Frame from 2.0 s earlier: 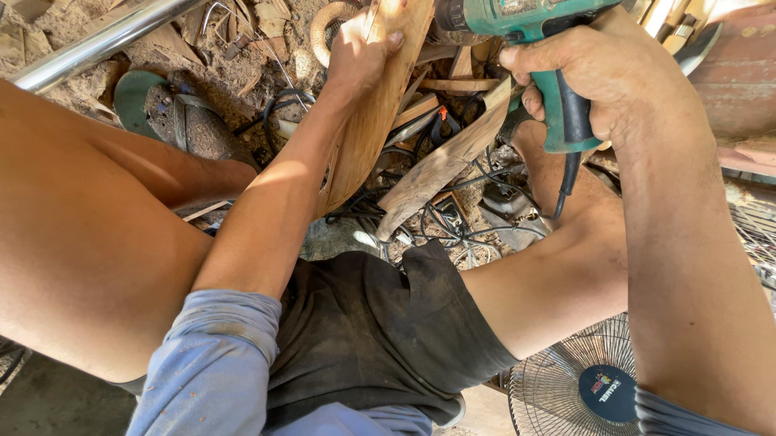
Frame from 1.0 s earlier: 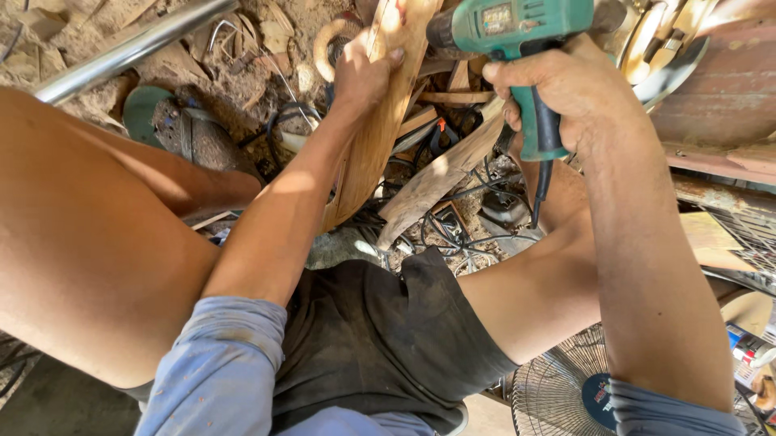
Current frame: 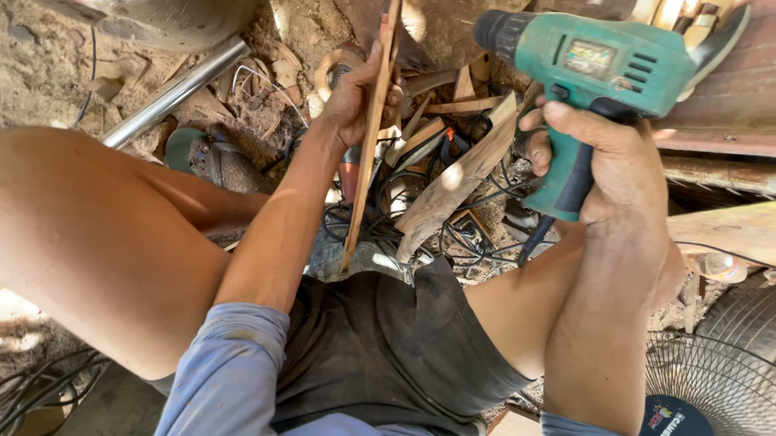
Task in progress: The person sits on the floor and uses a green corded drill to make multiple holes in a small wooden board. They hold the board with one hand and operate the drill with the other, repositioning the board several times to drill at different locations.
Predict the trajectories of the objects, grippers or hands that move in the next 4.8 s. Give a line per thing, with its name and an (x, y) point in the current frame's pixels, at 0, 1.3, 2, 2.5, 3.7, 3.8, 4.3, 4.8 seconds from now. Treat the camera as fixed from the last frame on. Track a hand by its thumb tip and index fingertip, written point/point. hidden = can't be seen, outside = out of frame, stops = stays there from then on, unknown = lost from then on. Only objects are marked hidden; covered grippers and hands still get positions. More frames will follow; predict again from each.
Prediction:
green corded drill: (588, 75) (502, 89) (514, 86) (604, 73) (485, 89) (485, 87) (486, 85) (491, 62)
curved light wooden board: (376, 115) (387, 106) (386, 108) (373, 85) (379, 93) (379, 94) (378, 91) (382, 88)
left hand: (378, 50)/(395, 70) (393, 51)/(369, 30) (392, 49)/(387, 36) (362, 51)/(384, 44) (388, 55)/(360, 26) (390, 55)/(388, 51) (386, 51)/(369, 25) (388, 47)/(381, 43)
right hand: (552, 107)/(551, 93) (473, 124)/(476, 115) (482, 123)/(483, 110) (560, 102)/(561, 79) (462, 125)/(468, 107) (462, 125)/(467, 109) (465, 122)/(469, 104) (470, 109)/(470, 98)

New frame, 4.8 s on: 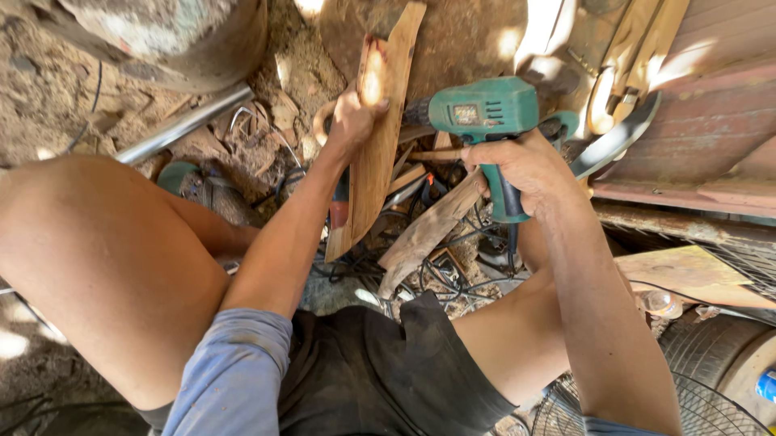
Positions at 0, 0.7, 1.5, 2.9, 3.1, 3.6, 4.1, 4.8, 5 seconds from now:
green corded drill: (483, 119) (478, 110) (472, 111) (471, 107) (468, 104) (463, 109) (466, 107) (586, 132) (577, 134)
left hand: (386, 102)/(378, 99) (388, 106)/(378, 106) (391, 106)/(378, 97) (391, 106)/(382, 105) (391, 106)/(383, 113) (393, 105)/(389, 103) (388, 107)/(381, 110) (392, 112)/(388, 111) (377, 96)/(369, 95)
right hand: (466, 155)/(465, 147) (464, 148)/(464, 138) (462, 150)/(458, 136) (462, 147)/(460, 139) (460, 146)/(461, 135) (454, 147)/(454, 139) (455, 147)/(457, 137) (560, 153)/(550, 145) (549, 160)/(541, 147)

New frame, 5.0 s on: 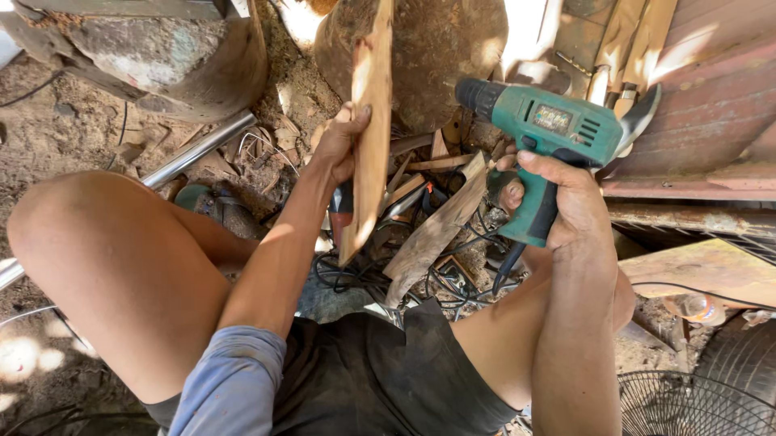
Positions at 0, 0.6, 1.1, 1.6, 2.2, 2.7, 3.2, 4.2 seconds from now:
green corded drill: (552, 131) (500, 150) (471, 152) (470, 152) (464, 150) (452, 138) (449, 127) (440, 120)
curved light wooden board: (372, 133) (385, 123) (385, 116) (385, 118) (386, 117) stops
left hand: (369, 110)/(363, 110) (390, 123)/(379, 119) (384, 119)/(368, 104) (385, 119)/(370, 104) (386, 117)/(375, 114) (384, 118)/(373, 104) stops
right hand: (525, 158)/(520, 146) (481, 181)/(480, 166) (455, 181)/(454, 169) (454, 182)/(454, 172) (447, 179)/(453, 166) (437, 171)/(440, 160) (438, 164)/(438, 154) (435, 159)/(434, 152)

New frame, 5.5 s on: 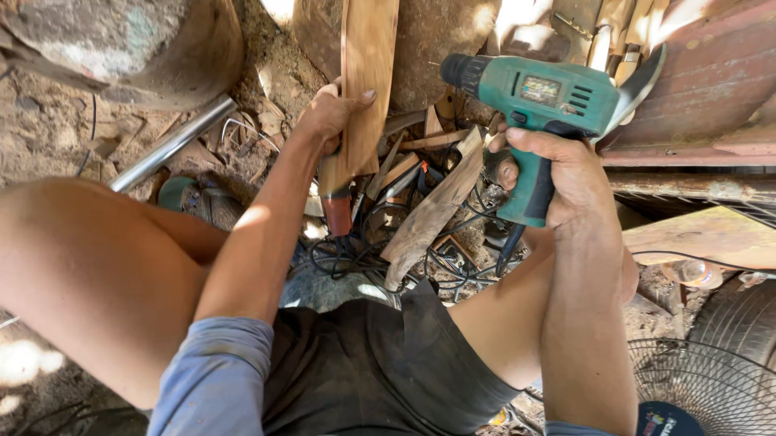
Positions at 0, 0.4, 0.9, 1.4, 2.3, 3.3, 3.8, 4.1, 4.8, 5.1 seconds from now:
green corded drill: (542, 104) (491, 117) (473, 119) (466, 125) (460, 131) (444, 118) (435, 115) (434, 116) (431, 115) (425, 116)
curved light wooden board: (367, 61) (371, 63) (374, 73) stops
right hand: (514, 137)/(509, 125) (470, 147)/(468, 137) (455, 152)/(455, 139) (446, 154)/(447, 144) (445, 164)/(447, 152) (428, 155)/(433, 146) (420, 154)/(425, 143) (420, 154)/(423, 144) (419, 155)/(422, 139) (415, 154)/(417, 137)

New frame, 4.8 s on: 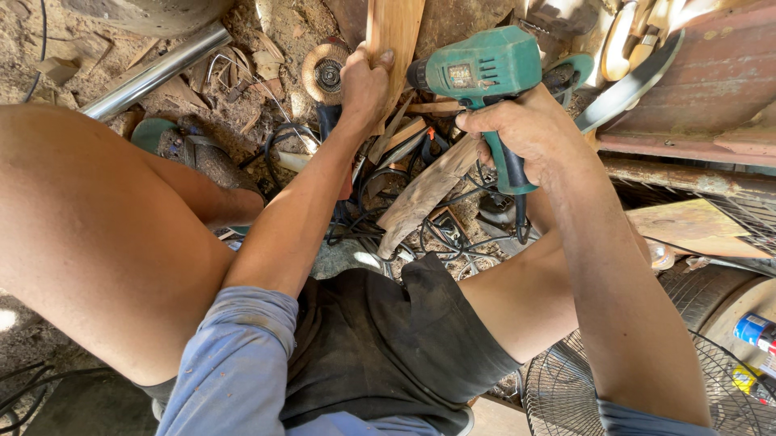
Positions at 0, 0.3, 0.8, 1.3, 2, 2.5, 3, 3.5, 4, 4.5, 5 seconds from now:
green corded drill: (480, 78) (472, 79) (484, 84) (588, 109) (538, 103) (529, 101) (517, 100) (516, 100) (514, 100) (502, 87) (494, 78)
curved light wooden board: (395, 31) (396, 29) (401, 29) (408, 34) (409, 30) (411, 33) stops
left hand: (390, 48)/(381, 47) (388, 51)/(378, 48) (395, 50)/(374, 41) (404, 37)/(376, 26) (398, 68)/(392, 59) (400, 59)/(403, 59) (396, 58)/(393, 52) (396, 57)/(396, 53) (395, 57)/(400, 56) (391, 56)/(396, 57) (392, 56)/(386, 52)
right hand: (461, 122)/(464, 104) (455, 120)/(457, 102) (464, 125)/(472, 110) (550, 142)/(542, 136) (514, 134)/(509, 125) (503, 132)/(501, 119) (493, 134)/(492, 122) (491, 132)/(490, 122) (490, 133)/(488, 122) (481, 125)/(484, 114) (470, 119)/(475, 107)

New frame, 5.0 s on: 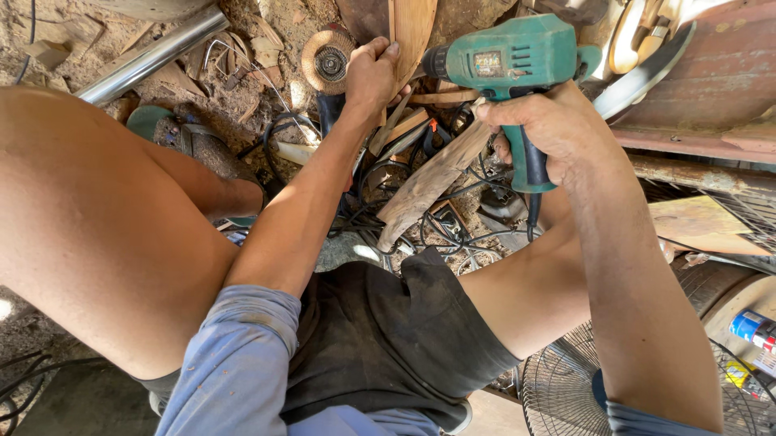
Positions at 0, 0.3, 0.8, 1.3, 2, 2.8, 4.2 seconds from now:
green corded drill: (504, 69) (500, 64) (497, 64) (499, 63) (562, 68) (506, 94) (501, 92)
left hand: (396, 44)/(389, 39) (396, 44)/(394, 41) (396, 45)/(390, 39) (392, 85)/(388, 76) (395, 73)/(389, 61) (389, 74)/(390, 66) (388, 74)/(390, 65)
right hand: (478, 112)/(483, 99) (475, 109)/(481, 99) (471, 105)/(475, 96) (479, 102)/(480, 85) (525, 114)/(524, 88) (486, 129)/(488, 117) (482, 127)/(484, 112)

